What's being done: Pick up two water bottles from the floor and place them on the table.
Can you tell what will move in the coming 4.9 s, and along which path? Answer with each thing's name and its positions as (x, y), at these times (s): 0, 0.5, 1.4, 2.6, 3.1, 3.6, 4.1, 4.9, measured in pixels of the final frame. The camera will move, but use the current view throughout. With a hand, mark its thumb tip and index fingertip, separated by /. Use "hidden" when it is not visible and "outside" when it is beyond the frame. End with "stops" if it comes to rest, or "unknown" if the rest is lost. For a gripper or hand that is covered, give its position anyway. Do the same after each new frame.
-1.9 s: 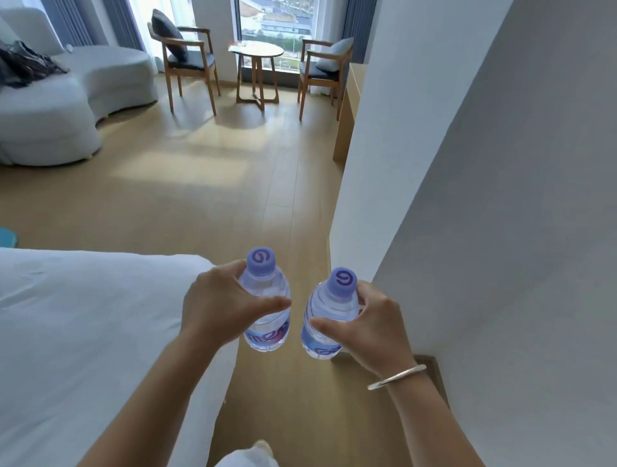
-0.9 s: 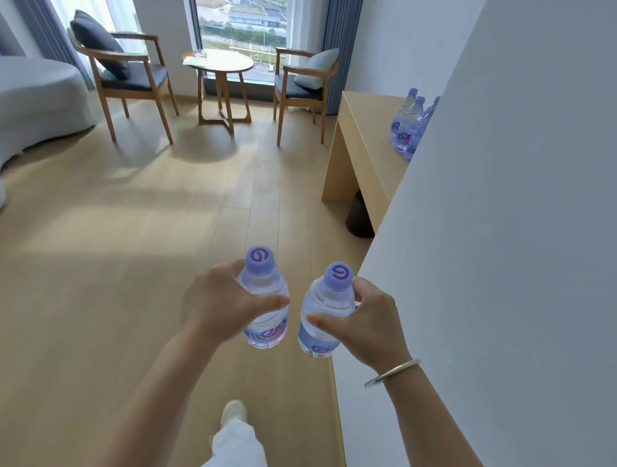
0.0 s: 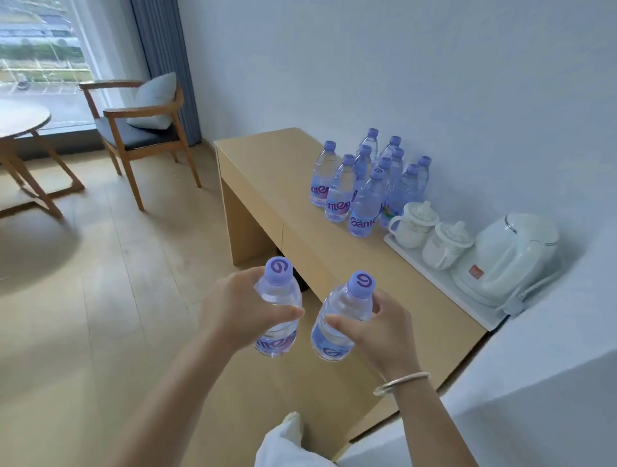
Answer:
clear water bottle with purple cap: (277, 308) (345, 211) (361, 209) hidden hidden hidden hidden hidden
clear water bottle with purple cap: (342, 317) (378, 225) (391, 210) hidden hidden hidden hidden hidden
left hand: (301, 307)/(281, 289) (360, 218)/(353, 204) (362, 217)/(363, 205) outside unknown
right hand: (331, 317)/(345, 305) (367, 222)/(378, 220) (375, 212)/(397, 205) unknown

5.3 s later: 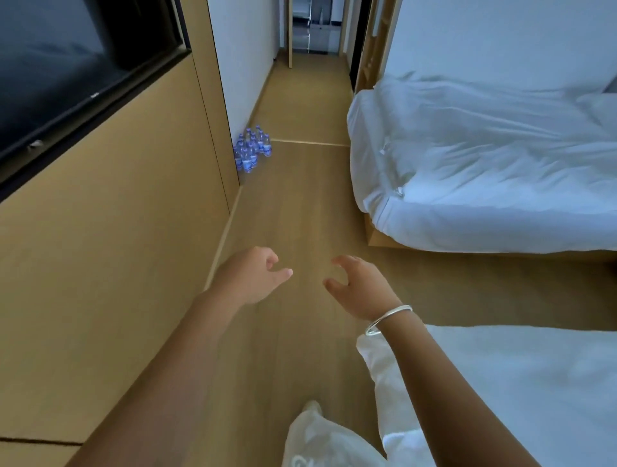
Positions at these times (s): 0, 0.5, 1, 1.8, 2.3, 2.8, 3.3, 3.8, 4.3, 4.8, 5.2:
clear water bottle with purple cap: hidden hidden hidden (232, 166) (232, 166) (232, 166) (231, 166) (241, 152) (248, 103) (259, 68) (293, 73)
clear water bottle with purple cap: hidden (246, 160) (246, 160) (246, 160) (246, 160) (246, 160) (246, 160) (250, 147) (255, 97) (261, 67) (282, 76)
left hand: (291, 266)/(276, 257) (281, 161)/(270, 163) (273, 102)/(266, 107) (270, 78)/(263, 82) (251, 86)/(248, 92) (241, 138)/(238, 146) (236, 162)/(231, 160) (247, 145)/(240, 148) (253, 96)/(247, 97) (267, 55)/(256, 63) (293, 61)/(294, 60)
right hand: (325, 276)/(331, 254) (306, 165)/(308, 157) (289, 107)/(292, 104) (286, 74)/(285, 74) (265, 76)/(266, 80) (252, 120)/(253, 123) (246, 158)/(246, 156) (250, 146)/(250, 143) (255, 94)/(251, 92) (266, 63)/(260, 65) (288, 71)/(277, 72)

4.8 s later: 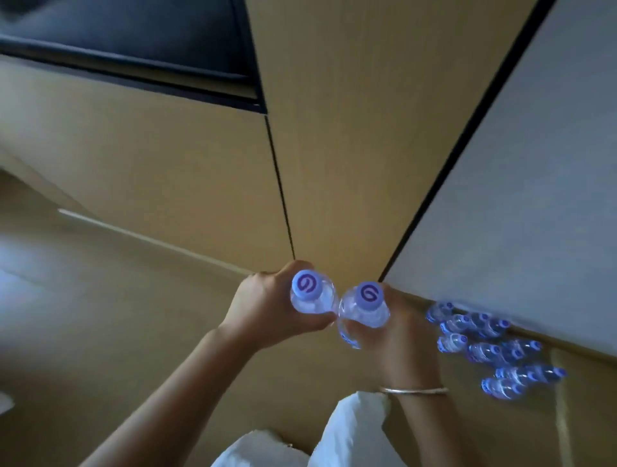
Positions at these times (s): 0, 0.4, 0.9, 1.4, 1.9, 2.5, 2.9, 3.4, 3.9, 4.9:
clear water bottle with purple cap: (313, 294) (26, 371) outside outside outside outside outside outside outside outside
clear water bottle with purple cap: (362, 310) (122, 339) outside outside outside outside outside outside outside outside
left hand: (332, 319)/(314, 280) (31, 376)/outside outside outside outside outside outside outside outside outside
right hand: (338, 320)/(356, 303) (89, 357)/(115, 316) outside outside outside outside outside outside outside outside

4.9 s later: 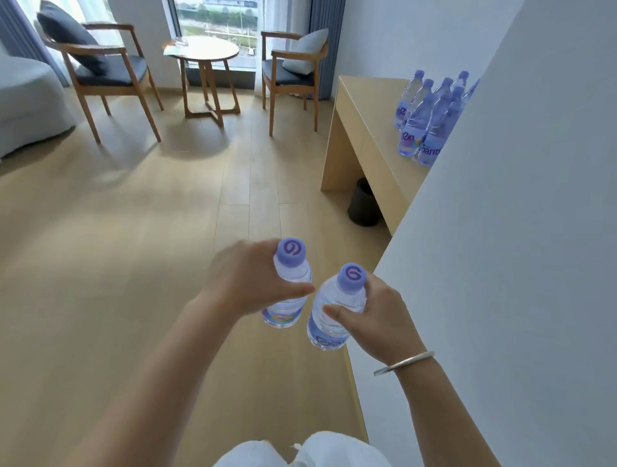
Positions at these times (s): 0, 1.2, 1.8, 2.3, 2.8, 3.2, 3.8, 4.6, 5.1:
clear water bottle with purple cap: (287, 284) (394, 111) (410, 122) (406, 128) (406, 128) hidden hidden hidden hidden
clear water bottle with purple cap: (336, 307) (411, 139) (428, 137) (425, 138) (425, 138) hidden hidden hidden hidden
left hand: (311, 282)/(288, 268) (403, 113)/(394, 106) (416, 123)/(416, 117) (393, 143)/(386, 139) (382, 179)/(389, 181) (354, 261)/(375, 270) outside unknown
right hand: (323, 303)/(336, 287) (406, 124)/(416, 128) (422, 122)/(435, 124) (413, 136)/(434, 143) (374, 186)/(392, 198) (321, 288)/(339, 318) outside unknown

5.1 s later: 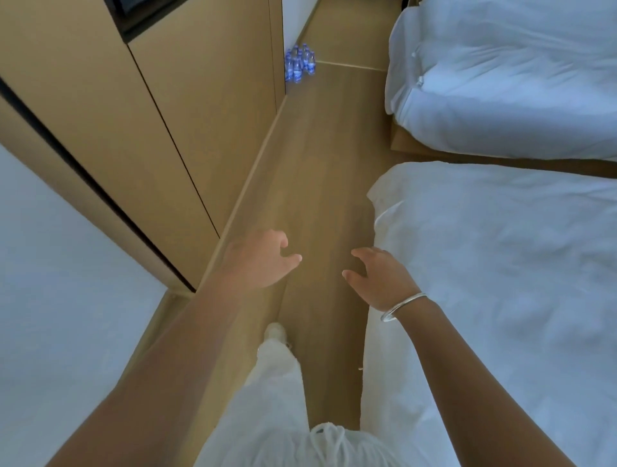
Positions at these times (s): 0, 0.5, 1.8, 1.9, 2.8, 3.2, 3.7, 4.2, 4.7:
left hand: (300, 251)/(285, 240) (290, 103)/(281, 103) (312, 3)/(305, 7) outside outside outside outside (298, 49)/(289, 52) (289, 69)/(282, 73)
right hand: (344, 267)/(352, 247) (324, 128)/(330, 122) (334, 9)/(336, 8) (330, 1)/(332, 1) outside outside outside (308, 44)/(308, 46) (295, 70)/(297, 68)

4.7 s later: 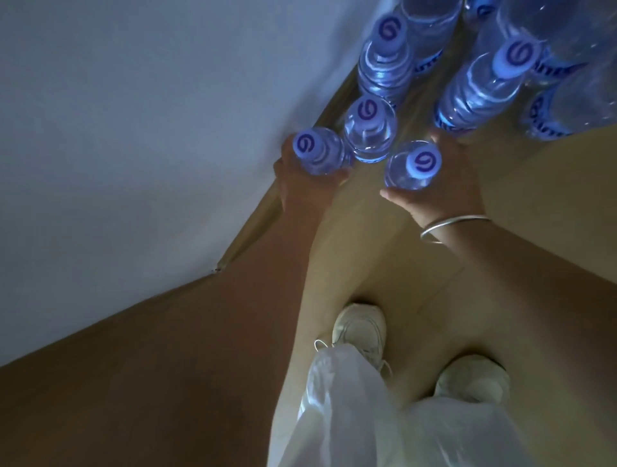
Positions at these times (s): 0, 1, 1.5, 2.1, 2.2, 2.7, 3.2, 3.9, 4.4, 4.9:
clear water bottle with purple cap: (321, 151) hidden hidden hidden hidden hidden hidden hidden hidden outside
clear water bottle with purple cap: (412, 166) hidden hidden hidden hidden hidden hidden hidden outside outside

